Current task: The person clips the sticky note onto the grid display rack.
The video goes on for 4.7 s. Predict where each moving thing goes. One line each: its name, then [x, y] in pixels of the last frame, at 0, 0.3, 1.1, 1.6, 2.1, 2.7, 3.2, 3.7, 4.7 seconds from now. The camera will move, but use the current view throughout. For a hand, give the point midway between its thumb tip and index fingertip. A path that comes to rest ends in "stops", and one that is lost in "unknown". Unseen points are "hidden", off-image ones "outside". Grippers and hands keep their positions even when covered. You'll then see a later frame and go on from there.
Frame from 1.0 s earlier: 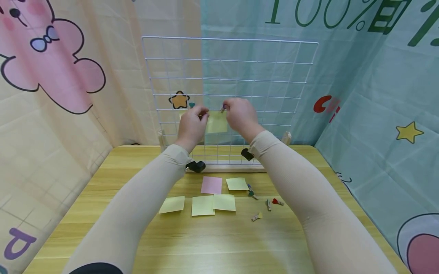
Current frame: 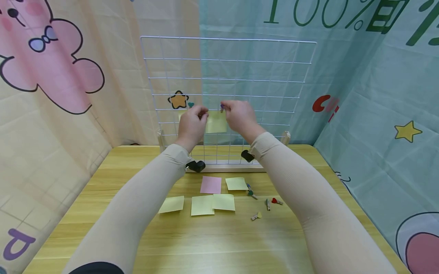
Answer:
left hand: [207, 113] [207, 113] [206, 113] [206, 113] [207, 113] [206, 113] [204, 114] [199, 123] [186, 145]
right hand: [220, 103] [220, 103] [220, 103] [221, 105] [221, 105] [221, 105] [222, 105] [227, 112] [247, 139]

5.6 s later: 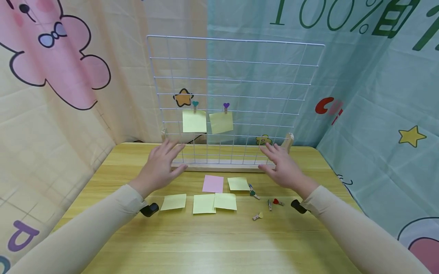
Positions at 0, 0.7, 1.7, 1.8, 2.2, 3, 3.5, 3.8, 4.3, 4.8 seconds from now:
left hand: [184, 156] [182, 164] [179, 179] [179, 180] [176, 185] [173, 194] [171, 198] [171, 200] stops
right hand: [259, 157] [262, 167] [266, 179] [266, 180] [268, 184] [270, 190] [272, 197] [273, 200] [275, 205] [275, 205]

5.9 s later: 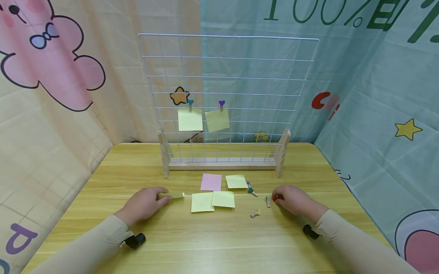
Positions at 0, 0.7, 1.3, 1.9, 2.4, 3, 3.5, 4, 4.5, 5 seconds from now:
yellow sticky note: [172, 196] [175, 199] [173, 198] [173, 191] [178, 180] [192, 166] [206, 156] [222, 143] [232, 134] [238, 129]
red heart clothespin: [276, 197] [276, 189] [276, 188] [277, 181] [275, 177] [273, 170] [271, 160] [268, 149] [265, 137] [260, 127]
left hand: [168, 198] [167, 194] [166, 192] [166, 181] [171, 174] [183, 161] [198, 150] [213, 137] [224, 128] [229, 122]
right hand: [274, 203] [274, 193] [275, 189] [276, 181] [276, 178] [274, 170] [272, 160] [269, 149] [266, 138] [262, 126]

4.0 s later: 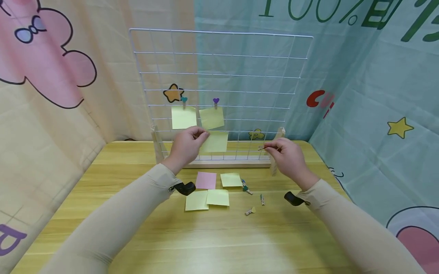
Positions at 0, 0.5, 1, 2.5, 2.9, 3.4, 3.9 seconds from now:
yellow sticky note: [216, 142] [226, 132] [232, 127] [236, 120] stops
red heart clothespin: [263, 148] [259, 135] [255, 125] [242, 106] stops
left hand: [207, 135] [218, 126] [224, 121] [227, 110] stops
right hand: [264, 148] [261, 136] [256, 125] [241, 105] stops

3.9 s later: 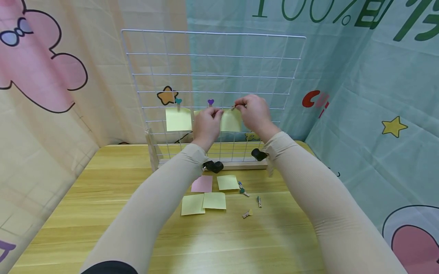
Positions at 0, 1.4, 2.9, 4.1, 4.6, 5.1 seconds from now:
left hand: [222, 111] [221, 110] [222, 109] [220, 111] [220, 113] [220, 123]

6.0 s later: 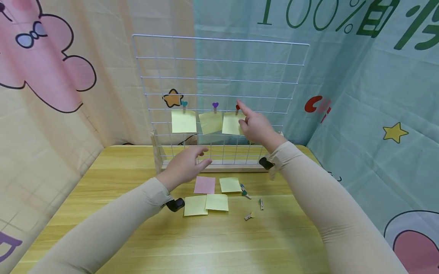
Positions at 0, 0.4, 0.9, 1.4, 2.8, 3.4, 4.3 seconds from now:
left hand: [209, 156] [203, 161] [198, 166] [196, 171] [198, 181] [198, 185] [199, 186]
right hand: [236, 109] [237, 110] [241, 120] [246, 138] [250, 173] [252, 184] [256, 202]

